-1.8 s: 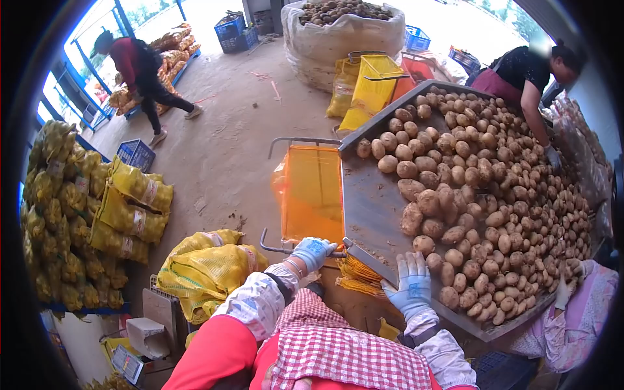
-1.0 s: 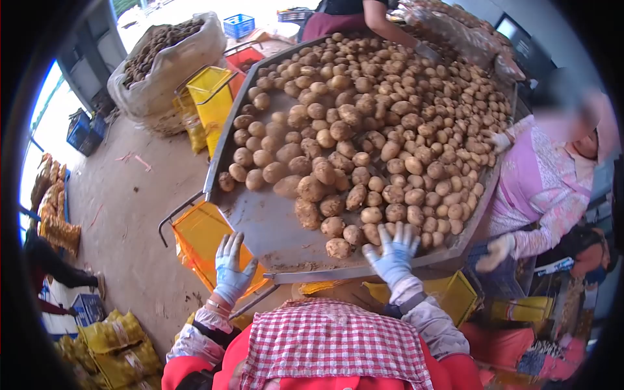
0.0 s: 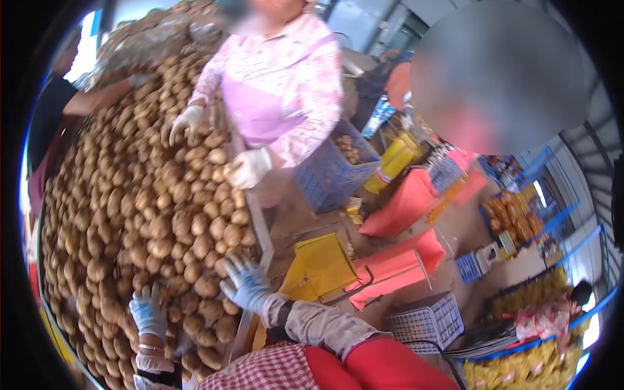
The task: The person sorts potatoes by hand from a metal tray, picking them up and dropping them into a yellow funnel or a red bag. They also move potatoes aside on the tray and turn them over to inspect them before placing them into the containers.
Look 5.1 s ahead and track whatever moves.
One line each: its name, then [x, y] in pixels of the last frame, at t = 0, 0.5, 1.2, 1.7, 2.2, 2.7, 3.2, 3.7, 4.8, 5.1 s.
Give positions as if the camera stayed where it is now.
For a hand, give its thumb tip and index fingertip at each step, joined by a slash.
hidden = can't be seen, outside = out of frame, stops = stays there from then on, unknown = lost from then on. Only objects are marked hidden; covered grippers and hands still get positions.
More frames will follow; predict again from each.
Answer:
left hand: [165, 305]/[154, 284] [172, 271]/[163, 250] [171, 266]/[165, 260] [177, 270]/[171, 261] [178, 271]/[173, 261] [184, 273]/[175, 261] [190, 276]/[177, 264] [192, 275]/[178, 263] [173, 288]/[162, 280] [168, 326]/[149, 315]
right hand: [225, 283]/[227, 258] [230, 282]/[229, 258] [230, 282]/[230, 257] [229, 282]/[229, 257] [230, 281]/[230, 257] [228, 282]/[229, 258] [228, 282]/[228, 257] [228, 282]/[228, 259] [221, 282]/[218, 255] [221, 316]/[206, 294]

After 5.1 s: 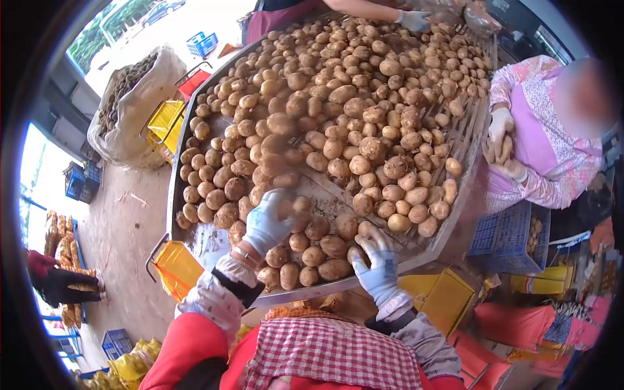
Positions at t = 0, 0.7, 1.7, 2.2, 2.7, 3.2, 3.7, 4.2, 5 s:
handful of small potatoes: [369, 222] [382, 200] [385, 211] [373, 233] [449, 283] [480, 367] hidden hidden hidden
handful of small potatoes: hidden hidden hidden hidden hidden hidden [374, 245] [374, 245] [359, 239]
left hand: [298, 219]/[292, 197] [280, 246]/[267, 217] [307, 193]/[301, 184] [322, 208]/[314, 179] [295, 211]/[291, 186] [288, 204]/[285, 184] [284, 250]/[280, 220] [279, 246]/[281, 230] [291, 234]/[294, 217]
right hand: [348, 258]/[357, 232] [378, 190]/[381, 195] [392, 190]/[373, 197] [390, 212]/[360, 215] [472, 273]/[455, 270] [492, 373]/[490, 368] [449, 293]/[460, 281] [370, 252]/[370, 243] [334, 247]/[341, 230]

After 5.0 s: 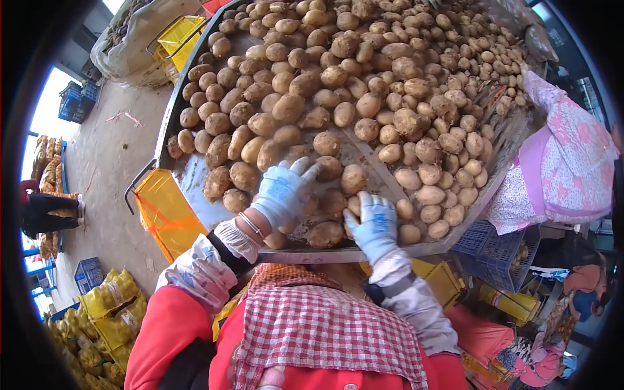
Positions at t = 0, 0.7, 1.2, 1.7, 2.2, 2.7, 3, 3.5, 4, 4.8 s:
handful of small potatoes: [369, 207] [409, 206] [391, 224] [417, 248] [403, 336] hidden hidden hidden hidden hidden
small round potato: hidden hidden hidden hidden hidden hidden [423, 261] [420, 222] hidden hidden
handful of muddy potatoes: hidden hidden hidden hidden hidden hidden hidden hidden [341, 190] [325, 174]
left hand: [305, 187]/[315, 168] [322, 184]/[324, 165] [308, 214]/[316, 184] [350, 214]/[356, 200] [348, 211]/[359, 194] [395, 229]/[402, 213] [338, 184]/[344, 150] [303, 200]/[316, 173] [257, 227]/[238, 189] [242, 225]/[231, 193]
right hand: [348, 212]/[360, 195] [411, 188]/[403, 196] [427, 202]/[390, 190] [461, 238]/[432, 220] [435, 342]/[427, 331] [458, 321]/[453, 302] [439, 252]/[414, 239] [416, 215]/[413, 215] [404, 204]/[399, 201] [300, 183]/[327, 133]

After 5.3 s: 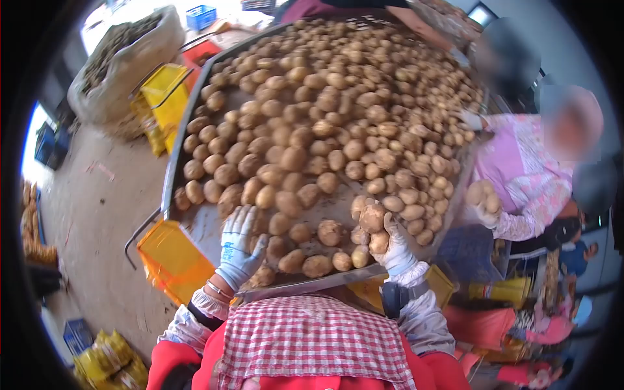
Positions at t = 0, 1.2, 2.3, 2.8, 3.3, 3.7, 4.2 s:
pale oval potato: hidden hidden [357, 256] [357, 256] [332, 254] [330, 255] hidden
left hand: [263, 238]/[254, 208] [281, 214]/[280, 183] [223, 197]/[211, 172] [281, 264]/[271, 223] [258, 263]/[243, 223] [262, 247]/[257, 212] [278, 258]/[275, 231]
right hand: [394, 215]/[369, 205] [509, 280]/[505, 272] [405, 182]/[431, 171] [381, 239]/[392, 228] [323, 264]/[323, 259] [332, 246]/[335, 225] [298, 259]/[296, 240]

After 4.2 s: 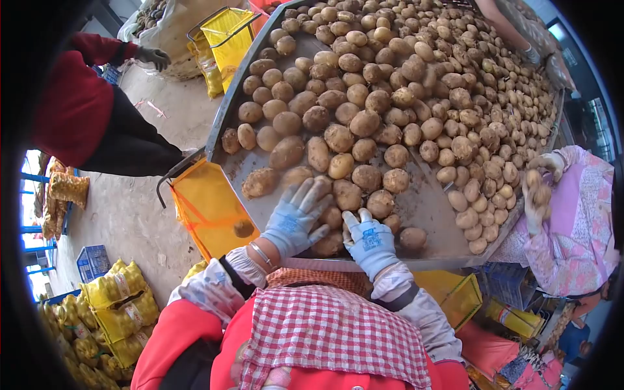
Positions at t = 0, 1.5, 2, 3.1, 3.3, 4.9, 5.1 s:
pair of muddy potatoes: hidden hidden hidden [427, 211] [432, 223] [470, 324] [469, 368]
left hand: [326, 227]/[331, 196] [403, 166]/[407, 142] [409, 120]/[401, 108] [351, 161]/[339, 116] [354, 208]/[348, 158] [374, 234]/[377, 196] [376, 230]/[380, 192]
right hand: [347, 232]/[350, 212] [429, 229]/[426, 223] [430, 229]/[426, 223] [466, 207]/[437, 185] [455, 220]/[436, 202] [479, 325]/[478, 320] [473, 377]/[474, 367]

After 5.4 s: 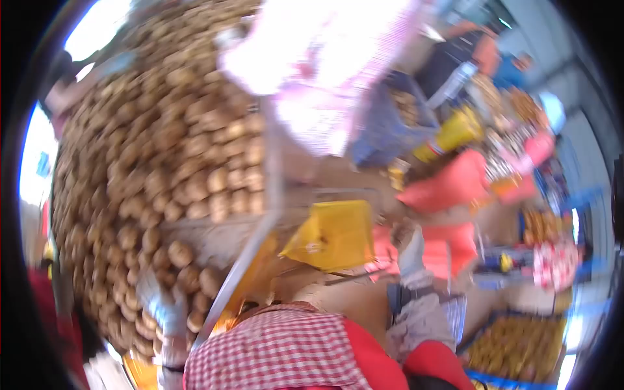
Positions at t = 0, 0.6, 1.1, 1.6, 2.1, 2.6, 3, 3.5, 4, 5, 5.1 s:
round muddy potato: hidden hidden hidden hidden hidden hidden hidden [178, 272] [170, 278] [156, 314] [155, 324]
left hand: [175, 285]/[150, 264] [162, 335]/[134, 326] [170, 277]/[146, 255] [169, 319]/[142, 308] [174, 330]/[142, 318] [174, 339]/[145, 329] [146, 339]/[131, 333] [144, 323]/[132, 315] [162, 318]/[136, 305] [154, 322]/[142, 292] [144, 329]/[142, 300]
right hand: [414, 225]/[403, 220] [199, 161]/[218, 130] [206, 207]/[202, 186] [208, 272]/[193, 232] [209, 295]/[184, 281] [199, 311]/[176, 305] [171, 294]/[154, 279] [186, 275]/[176, 264] [156, 255]/[155, 269] [156, 304]/[150, 290] [152, 321]/[148, 301]

